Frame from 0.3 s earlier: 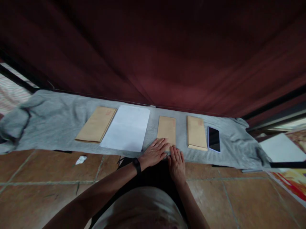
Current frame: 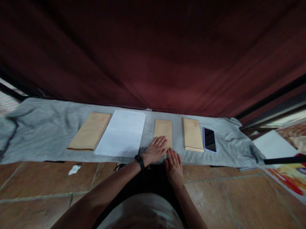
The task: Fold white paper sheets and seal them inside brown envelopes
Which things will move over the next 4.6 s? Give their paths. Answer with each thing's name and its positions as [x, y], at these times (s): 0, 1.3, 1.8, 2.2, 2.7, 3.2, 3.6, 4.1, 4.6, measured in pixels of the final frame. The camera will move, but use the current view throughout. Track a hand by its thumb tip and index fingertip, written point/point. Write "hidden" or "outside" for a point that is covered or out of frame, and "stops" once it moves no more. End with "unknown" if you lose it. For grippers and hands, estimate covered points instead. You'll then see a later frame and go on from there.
brown envelope: [163, 134] [162, 134] [162, 133] [163, 134] [194, 129] [193, 134] stops
left hand: [166, 150]/[167, 141] [164, 147]/[168, 140] [156, 150]/[160, 143] [155, 150]/[158, 142] [156, 151]/[156, 140] [156, 152]/[158, 144] [157, 152]/[158, 145] stops
right hand: [166, 161]/[167, 151] [167, 160]/[166, 150] [171, 149]/[171, 147] [168, 146]/[166, 150] [199, 144]/[198, 149] [197, 146]/[198, 151] [196, 145]/[195, 149] stops

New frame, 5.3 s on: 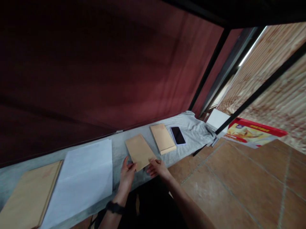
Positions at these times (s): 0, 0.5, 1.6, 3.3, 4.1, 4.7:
white paper sheet: [83, 177] [83, 177] [59, 183] [83, 180] [83, 180] [78, 174]
left hand: [136, 162]/[129, 156] [133, 167]/[130, 160] [92, 185]/[87, 179] unknown
right hand: [150, 158]/[150, 166] [163, 155]/[166, 147] [163, 154]/[165, 153] [170, 150]/[173, 152] [173, 151]/[171, 152] [166, 153]/[165, 147]

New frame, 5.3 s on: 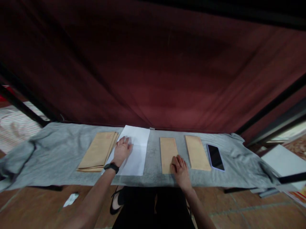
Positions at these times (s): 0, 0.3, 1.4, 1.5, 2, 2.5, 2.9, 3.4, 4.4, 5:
brown envelope: [169, 154] [169, 154] [171, 153] [171, 152] [173, 152] [198, 150] [197, 151] stops
left hand: [131, 145]/[129, 141] [142, 154]/[141, 146] [171, 186]/[171, 169] [171, 186]/[171, 169] [169, 183]/[169, 167] [168, 181]/[169, 167] [168, 181]/[169, 167] [169, 183]/[168, 168] [130, 135]/[123, 128] [126, 133]/[123, 125]
right hand: [173, 166]/[174, 158] [174, 166]/[175, 158] [180, 169]/[181, 167] [181, 169]/[181, 168] [180, 169]/[181, 171] [204, 165]/[206, 169] [206, 164]/[206, 169] unknown

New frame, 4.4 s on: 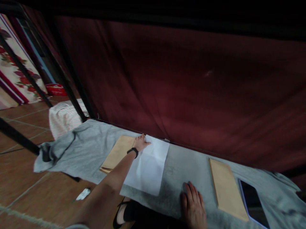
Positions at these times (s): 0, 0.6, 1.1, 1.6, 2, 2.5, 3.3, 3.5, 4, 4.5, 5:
white paper sheet: [147, 163] [148, 162] [149, 161] [150, 166] [150, 171] [149, 169] [149, 166] [148, 165] [148, 164] stops
left hand: [149, 144]/[144, 134] [146, 141]/[144, 132] [145, 138]/[145, 139] [142, 151]/[138, 153] [138, 165]/[134, 166] [137, 164]/[135, 152] [139, 151]/[137, 155] [140, 151]/[139, 150] [134, 191]/[133, 177] [132, 182]/[133, 171] [113, 163]/[113, 155]
right hand: [183, 197]/[185, 185] [183, 198]/[185, 184] [185, 197]/[185, 185] [185, 197]/[185, 185] [178, 188]/[178, 176] [168, 182]/[165, 178] [169, 194]/[162, 191] [168, 191]/[161, 187] [167, 183]/[163, 175] [163, 182]/[160, 173] [160, 183]/[160, 173]

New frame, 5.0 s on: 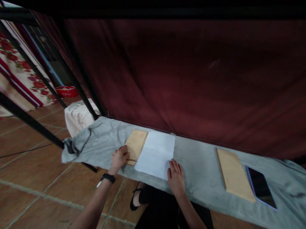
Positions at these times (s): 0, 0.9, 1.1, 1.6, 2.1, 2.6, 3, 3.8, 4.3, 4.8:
white paper sheet: [156, 153] [157, 153] [157, 154] [160, 154] [187, 168] [192, 168] [193, 166] [191, 167] stops
left hand: [127, 154]/[125, 147] [155, 178]/[155, 165] [155, 179]/[155, 167] [150, 175]/[157, 169] [178, 190]/[187, 189] [177, 185]/[187, 182] [183, 192]/[189, 184] [196, 179]/[198, 170] [197, 191]/[196, 177] [185, 196]/[194, 188]
right hand: [170, 170]/[169, 162] [164, 182]/[166, 168] [165, 182]/[166, 170] [179, 179]/[173, 173] [210, 204]/[203, 193] [216, 205]/[204, 190] [213, 202]/[204, 188] [211, 203]/[203, 191] [217, 207]/[204, 189] [217, 207]/[205, 191]

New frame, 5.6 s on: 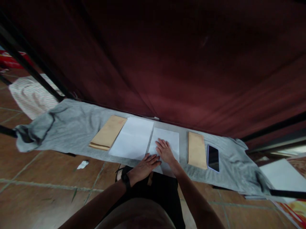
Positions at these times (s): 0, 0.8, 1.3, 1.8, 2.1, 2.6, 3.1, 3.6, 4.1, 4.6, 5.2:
white paper sheet: [164, 149] [164, 150] [164, 149] [166, 150] [166, 147] [166, 145] stops
left hand: [152, 167]/[161, 165] [146, 166]/[157, 162] [152, 159]/[153, 160] [152, 153]/[151, 155] [152, 148]/[151, 151] [154, 143]/[151, 144] [155, 138]/[153, 139] [156, 138]/[154, 137] [156, 138]/[154, 137] [166, 147]/[167, 141] [163, 147]/[166, 141]
right hand: [158, 149]/[155, 142] [168, 147]/[168, 140] [182, 169]/[177, 163] [180, 164]/[176, 164] [179, 155]/[177, 157] [178, 150]/[179, 153] [180, 146]/[181, 148] [180, 145]/[182, 145] [168, 148]/[170, 142] [168, 148]/[171, 142] [166, 142]/[166, 137]

